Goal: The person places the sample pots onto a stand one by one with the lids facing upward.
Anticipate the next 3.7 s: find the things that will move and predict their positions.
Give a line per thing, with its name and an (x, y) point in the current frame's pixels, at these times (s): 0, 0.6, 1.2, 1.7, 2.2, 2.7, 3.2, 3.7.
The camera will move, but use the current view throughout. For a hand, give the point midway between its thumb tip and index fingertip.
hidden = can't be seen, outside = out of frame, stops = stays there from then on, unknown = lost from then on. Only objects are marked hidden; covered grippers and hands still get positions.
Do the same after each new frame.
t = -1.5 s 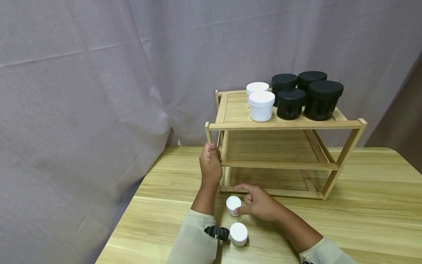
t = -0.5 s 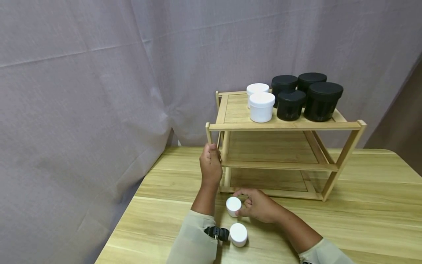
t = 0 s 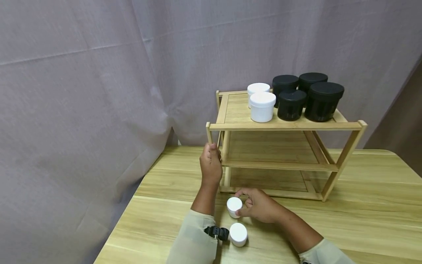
small white lidded pot: (234, 208) (238, 202) (241, 198) (244, 194) (248, 189) (245, 185) (246, 168) (241, 160)
right hand: (241, 205) (244, 201) (248, 198) (250, 194) (254, 188) (252, 183) (252, 167) (248, 160)

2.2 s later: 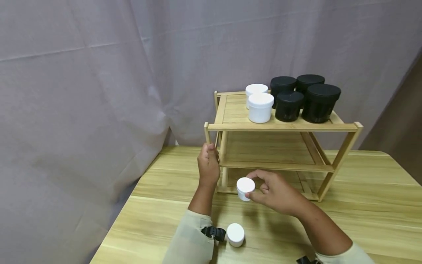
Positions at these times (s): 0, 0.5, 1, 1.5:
small white lidded pot: (245, 189) (243, 185) (244, 168) (239, 160)
right hand: (251, 189) (250, 184) (250, 167) (246, 160)

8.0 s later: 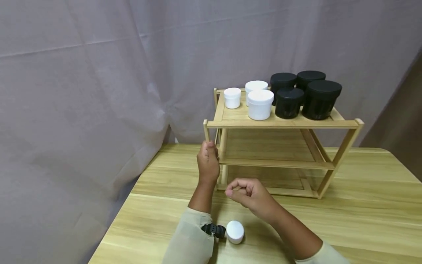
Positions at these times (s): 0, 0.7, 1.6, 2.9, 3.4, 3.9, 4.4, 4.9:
small white lidded pot: (235, 232) (235, 232) (236, 232) (243, 219) (249, 205) (249, 188) (253, 176) (248, 158)
right hand: (234, 193) (238, 218) (244, 230) (250, 221) (254, 205) (255, 187) (257, 172) (253, 155)

